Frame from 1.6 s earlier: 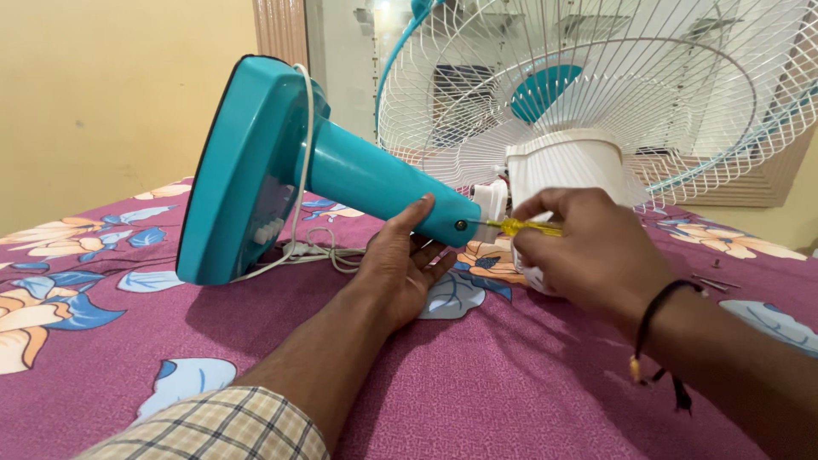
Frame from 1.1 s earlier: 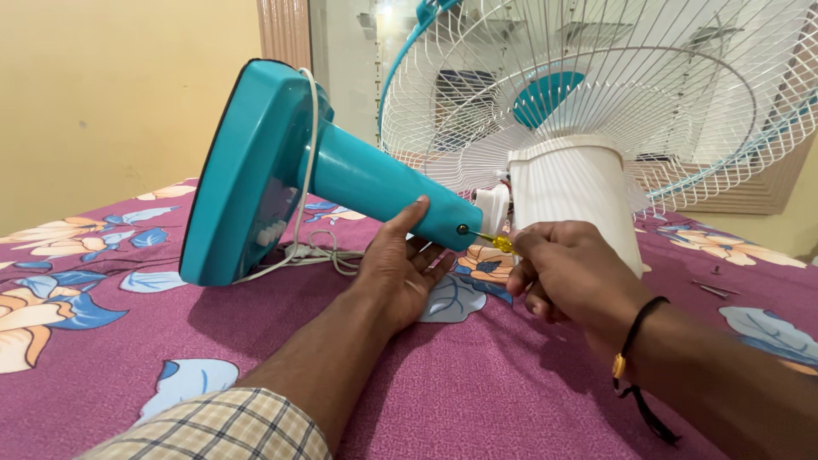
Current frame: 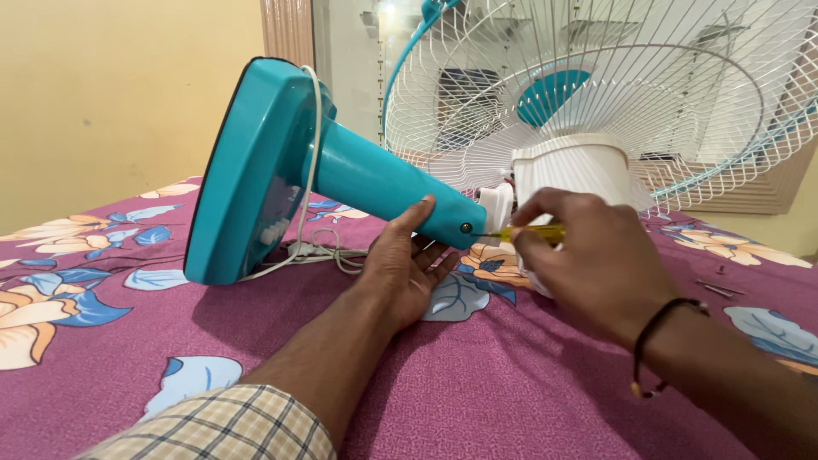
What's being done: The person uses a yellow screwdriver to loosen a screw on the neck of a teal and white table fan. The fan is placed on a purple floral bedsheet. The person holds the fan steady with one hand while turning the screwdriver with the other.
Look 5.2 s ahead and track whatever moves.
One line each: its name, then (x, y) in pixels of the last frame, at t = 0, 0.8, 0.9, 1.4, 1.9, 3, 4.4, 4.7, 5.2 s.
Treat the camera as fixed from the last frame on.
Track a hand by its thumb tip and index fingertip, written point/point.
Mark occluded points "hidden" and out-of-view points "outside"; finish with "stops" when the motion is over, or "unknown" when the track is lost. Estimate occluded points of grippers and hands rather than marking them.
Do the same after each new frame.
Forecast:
yellow screwdriver: (516, 235) (516, 232) (515, 233) (514, 233) (495, 241) (508, 237) (502, 243) (510, 241) (499, 233)
left hand: (428, 199)/(436, 211) (380, 177)/(411, 207) (380, 176)/(414, 207) (402, 183)/(422, 205) (408, 185)/(423, 205) stops
right hand: (514, 231)/(519, 226) (524, 212)/(522, 257) (524, 213)/(522, 256) (521, 213)/(520, 260) (504, 230)/(496, 270) (517, 230)/(506, 260) (508, 229)/(496, 260) (494, 236)/(504, 239) (503, 239)/(488, 226)

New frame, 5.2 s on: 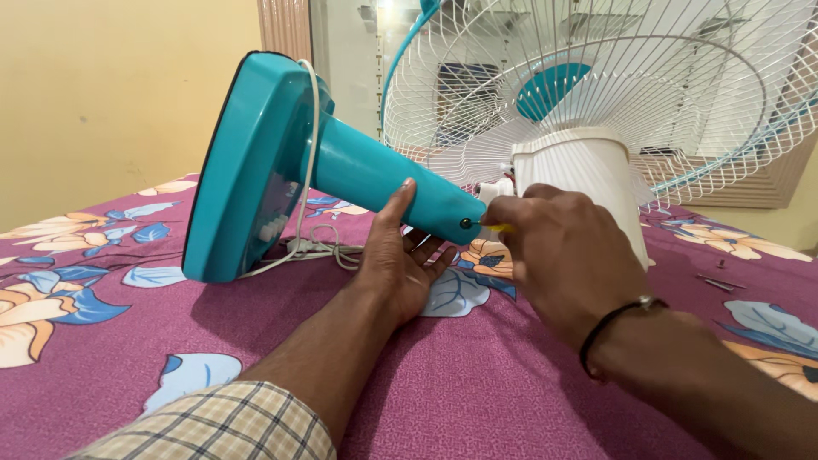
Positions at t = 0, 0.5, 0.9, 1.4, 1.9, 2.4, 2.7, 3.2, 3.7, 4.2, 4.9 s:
yellow screwdriver: (500, 227) (517, 228) (512, 233) (516, 231) (495, 261) (491, 243) (502, 240) (514, 240) (503, 253) (497, 237) (510, 230)
left hand: (408, 184)/(424, 203) (409, 183)/(422, 201) (407, 183)/(420, 201) (346, 174)/(375, 202) (354, 173)/(386, 196) (375, 173)/(391, 200) (375, 175)/(393, 202) (362, 172)/(392, 202) (317, 199)/(367, 212) (320, 199)/(372, 211) (343, 183)/(383, 206)
right hand: (504, 233)/(489, 220) (535, 206)/(527, 236) (521, 210)/(511, 244) (527, 208)/(514, 240) (496, 248)/(471, 268) (492, 258)/(490, 277) (518, 257)/(524, 252) (532, 232)/(524, 267) (510, 245)/(494, 273) (507, 243)/(511, 246) (494, 230)/(498, 222)

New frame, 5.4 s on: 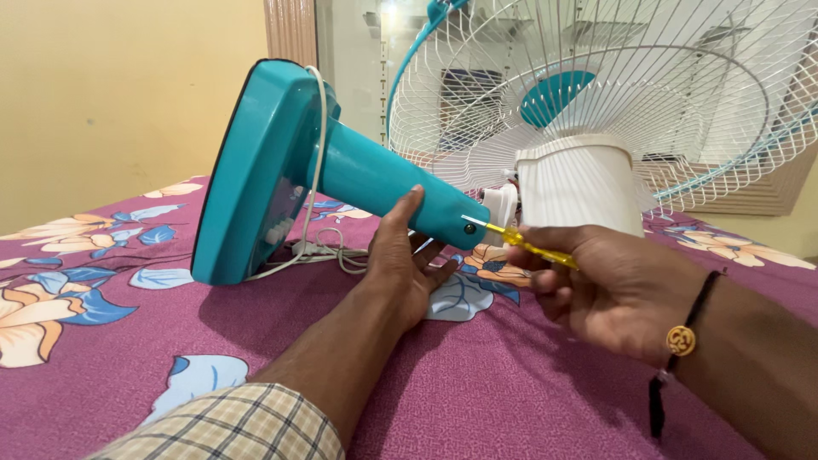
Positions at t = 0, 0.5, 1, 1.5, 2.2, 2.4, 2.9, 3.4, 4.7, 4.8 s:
yellow screwdriver: (519, 241) (513, 259) (514, 260) (509, 253) (508, 232) (506, 236) (516, 232) (517, 237) (527, 221) (525, 217)
left hand: (415, 191)/(423, 209) (434, 201)/(428, 202) (432, 201)/(426, 208) (433, 199)/(431, 207) (437, 199)/(428, 211) (435, 199)/(426, 210) (435, 198)/(425, 208) (388, 173)/(423, 200) (340, 216)/(388, 222) (341, 216)/(390, 221)
right hand: (536, 237)/(523, 262) (518, 248)/(487, 261) (513, 254)/(482, 272) (510, 242)/(484, 278) (516, 244)/(509, 235) (531, 243)/(503, 230) (523, 221)/(520, 243) (527, 221)/(517, 250) (533, 229)/(509, 211) (529, 224)/(524, 212)

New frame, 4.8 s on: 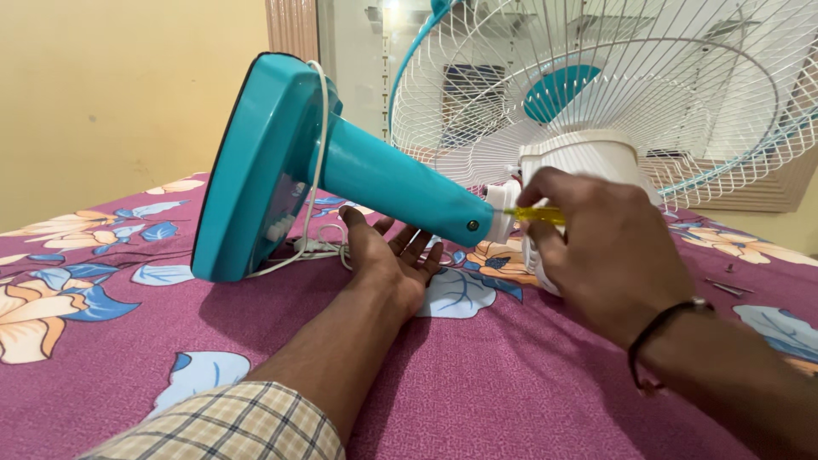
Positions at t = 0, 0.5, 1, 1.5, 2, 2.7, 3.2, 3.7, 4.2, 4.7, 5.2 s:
yellow screwdriver: (529, 213) (518, 236) (516, 236) (515, 236) (500, 237) (522, 237) (519, 236) (519, 233) (505, 230) (513, 223) (522, 232)
left hand: (343, 212)/(392, 217) (347, 204)/(400, 214) (343, 203)/(398, 216) (337, 199)/(392, 217) (335, 196)/(395, 211) (339, 195)/(398, 211) (339, 195)/(397, 209) (348, 184)/(392, 204) (404, 180)/(408, 204) (401, 178)/(403, 206) (426, 187)/(420, 203)
right hand: (532, 220)/(527, 208) (524, 219)/(523, 240) (519, 220)/(524, 239) (511, 225)/(519, 231) (526, 245)/(495, 228) (530, 221)/(525, 239) (517, 233)/(520, 238) (519, 224)/(523, 234) (498, 236)/(498, 222) (513, 229)/(497, 209) (535, 222)/(526, 245)

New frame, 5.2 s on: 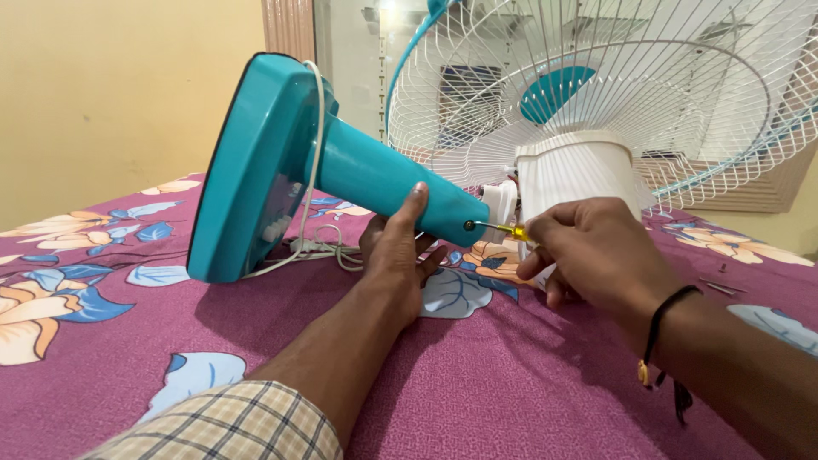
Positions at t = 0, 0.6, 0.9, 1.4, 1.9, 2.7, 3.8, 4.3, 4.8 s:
left hand: (423, 187)/(417, 204) (423, 186)/(416, 205) (423, 186)/(414, 208) (422, 186)/(411, 209) (423, 185)/(412, 208) (423, 185)/(421, 205) (385, 174)/(409, 198) (381, 173)/(412, 201) (393, 177)/(411, 201)
right hand: (532, 222)/(523, 245) (526, 229)/(520, 258) (517, 231)/(520, 242) (519, 235)/(495, 229) (529, 226)/(524, 250) (525, 226)/(522, 253) (539, 227)/(520, 251) (525, 236)/(515, 258) (513, 242)/(511, 235)

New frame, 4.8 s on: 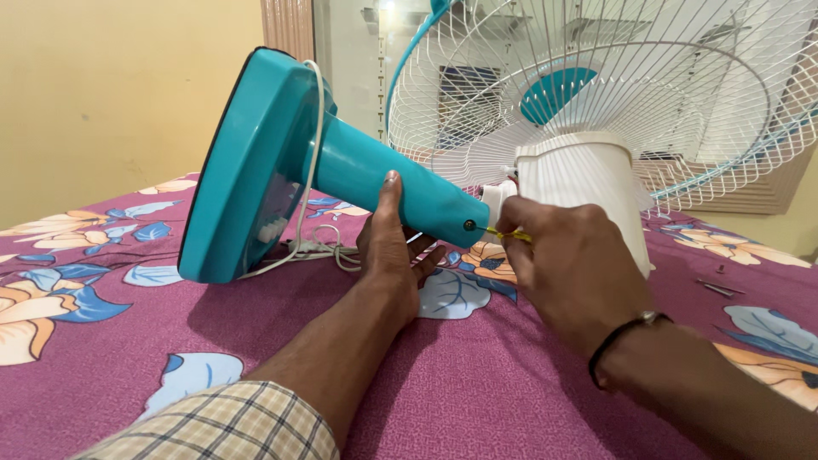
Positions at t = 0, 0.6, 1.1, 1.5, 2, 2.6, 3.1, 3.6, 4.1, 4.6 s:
left hand: (390, 176)/(408, 200) (409, 180)/(414, 199) (423, 186)/(424, 201) stops
right hand: (510, 242)/(508, 234) (527, 251)/(527, 233) (528, 222)/(513, 239) (518, 229)/(508, 240) (524, 243)/(492, 227) (520, 256)/(519, 238) (520, 227)/(512, 257) (522, 231)/(519, 256) (531, 248)/(491, 230) (524, 223)/(517, 248)

